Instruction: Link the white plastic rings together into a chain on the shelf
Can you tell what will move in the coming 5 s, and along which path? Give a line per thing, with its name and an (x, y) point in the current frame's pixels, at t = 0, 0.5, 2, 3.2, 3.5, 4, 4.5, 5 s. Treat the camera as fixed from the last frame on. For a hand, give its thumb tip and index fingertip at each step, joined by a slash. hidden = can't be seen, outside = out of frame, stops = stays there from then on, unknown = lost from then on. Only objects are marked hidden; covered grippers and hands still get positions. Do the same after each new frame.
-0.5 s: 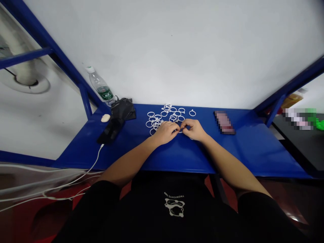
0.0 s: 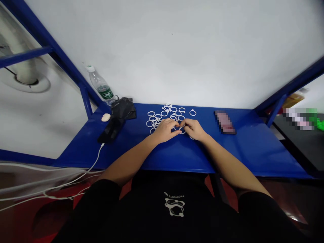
white plastic ring: (192, 136) (192, 136) (187, 128) (185, 128) hidden hidden hidden hidden
left hand: (179, 130)/(179, 128) (172, 126)/(174, 124) (175, 124)/(178, 124) (170, 124)/(176, 127) (172, 126)/(178, 126) (177, 129)/(178, 128) (177, 133)/(180, 130) (175, 131)/(178, 132)
right hand: (185, 127)/(180, 128) (191, 127)/(187, 124) (187, 126)/(181, 126) (188, 125)/(181, 127) (186, 126)/(177, 125) (183, 127)/(176, 122) (185, 121)/(181, 116) (189, 118)/(189, 111)

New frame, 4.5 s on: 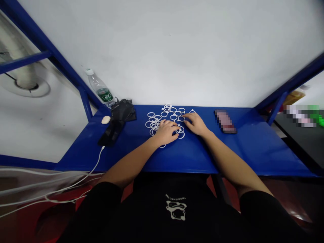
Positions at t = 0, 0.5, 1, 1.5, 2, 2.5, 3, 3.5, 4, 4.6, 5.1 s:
white plastic ring: (182, 110) (182, 110) (182, 110) (182, 110) (182, 110) (182, 110) (182, 110) (182, 110) (182, 110) (182, 110) (186, 116)
left hand: (178, 133)/(181, 130) (175, 132)/(179, 132) (177, 131)/(179, 132) (176, 126)/(179, 125) (172, 124)/(176, 121) (173, 127)/(181, 125) (177, 128)/(180, 127) (173, 130)/(178, 130) (172, 129)/(176, 131) (176, 124)/(177, 124) (170, 126)/(174, 124)
right hand: (185, 121)/(181, 116) (189, 118)/(189, 111) (189, 117)/(187, 115) (179, 129)/(178, 128) (182, 122)/(179, 117) (183, 124)/(181, 121) (185, 122)/(182, 122) (185, 123)/(181, 123) (188, 122)/(184, 124) (184, 116)/(182, 110) (186, 121)/(182, 115)

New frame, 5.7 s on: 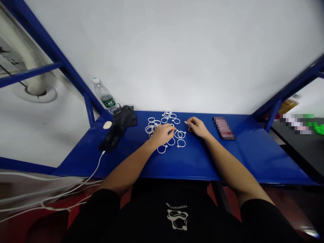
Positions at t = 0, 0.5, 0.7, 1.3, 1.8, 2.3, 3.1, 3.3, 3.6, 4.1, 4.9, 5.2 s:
white plastic ring: (186, 122) (184, 122) (184, 123) (182, 125) (185, 124) (187, 120) (183, 122) (179, 130) hidden hidden hidden hidden
white plastic ring: (177, 121) (177, 121) (177, 121) (177, 121) (177, 121) (177, 121) (177, 121) (177, 121) (177, 121) (181, 122) (187, 122) (186, 121)
left hand: (173, 130)/(177, 130) (170, 132)/(174, 134) (171, 132)/(175, 136) (172, 129)/(170, 124) (170, 130)/(171, 129) (169, 131)/(171, 132) (170, 127)/(172, 127) (169, 128)/(171, 127) (167, 128)/(171, 130) (170, 128)/(175, 127) (169, 129)/(175, 130) (173, 131)/(176, 129)
right hand: (187, 123)/(188, 123) (186, 125)/(185, 123) (186, 126)/(184, 123) (182, 127)/(182, 127) (185, 123)/(183, 122) (188, 125)/(184, 125) (188, 127)/(183, 126) (186, 129)/(180, 126) (183, 126)/(176, 124) (185, 126)/(184, 124) (189, 124)/(187, 127) (189, 124)/(185, 126)

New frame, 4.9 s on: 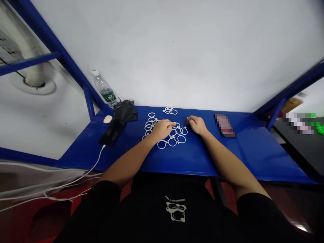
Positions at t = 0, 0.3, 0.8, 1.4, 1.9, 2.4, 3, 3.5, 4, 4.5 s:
bunch of white plastic rings: (170, 110) (170, 110) (170, 110) (165, 115) (176, 117) (181, 118) (183, 117) (183, 116) (180, 118) (180, 117)
left hand: (170, 125)/(176, 126) (173, 127)/(176, 125) (176, 130)/(176, 132) (176, 132)/(178, 132) (174, 125)/(176, 124) (172, 123)/(174, 115) (166, 123)/(169, 121) (167, 120)/(170, 118) stops
right hand: (190, 121)/(187, 123) (190, 121)/(186, 122) (185, 120)/(182, 112) (167, 116)/(164, 115) (179, 115)/(175, 117) (184, 114)/(184, 113) (192, 113)/(189, 111) (192, 116)/(191, 117) (181, 126)/(176, 120) (182, 121)/(177, 118)

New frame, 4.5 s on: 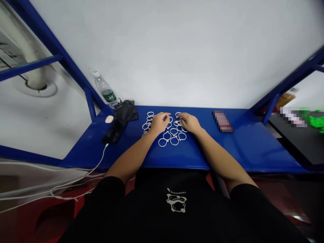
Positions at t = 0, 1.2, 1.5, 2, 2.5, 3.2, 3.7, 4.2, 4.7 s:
left hand: (168, 117)/(170, 115) (168, 120)/(173, 121) (168, 119)/(173, 121) (170, 121)/(173, 119) (169, 121)/(173, 122) (157, 113)/(155, 111) (169, 117)/(169, 117) (172, 121)/(171, 119) (173, 124)/(172, 120)
right hand: (181, 119)/(176, 117) (184, 113)/(183, 113) (184, 114)/(183, 114) (185, 115)/(181, 114) (182, 115)/(179, 113) (187, 116)/(182, 116) (181, 120)/(177, 118) (175, 122)/(175, 118) (175, 124)/(172, 119)

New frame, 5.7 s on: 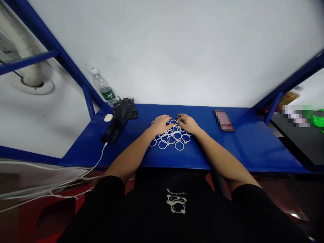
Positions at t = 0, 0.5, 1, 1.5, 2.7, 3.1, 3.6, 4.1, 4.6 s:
white plastic ring: hidden (178, 121) (180, 118) (178, 118) (180, 114) (187, 113) stops
white plastic ring: hidden hidden hidden hidden (174, 122) (174, 124) (170, 117) (173, 119) (173, 118)
left hand: (173, 124)/(172, 119) (174, 124)/(175, 119) (176, 124)/(176, 118) (174, 118)/(175, 118) (175, 126)/(176, 120) (175, 127)/(173, 127) (173, 118)/(172, 114) (174, 119)/(175, 117) (175, 118)/(173, 120)
right hand: (179, 122)/(176, 123) (178, 120)/(177, 121) (180, 116)/(182, 121) (179, 116)/(179, 114) (179, 117)/(179, 111) (185, 114)/(186, 110) (176, 120)/(175, 119) stops

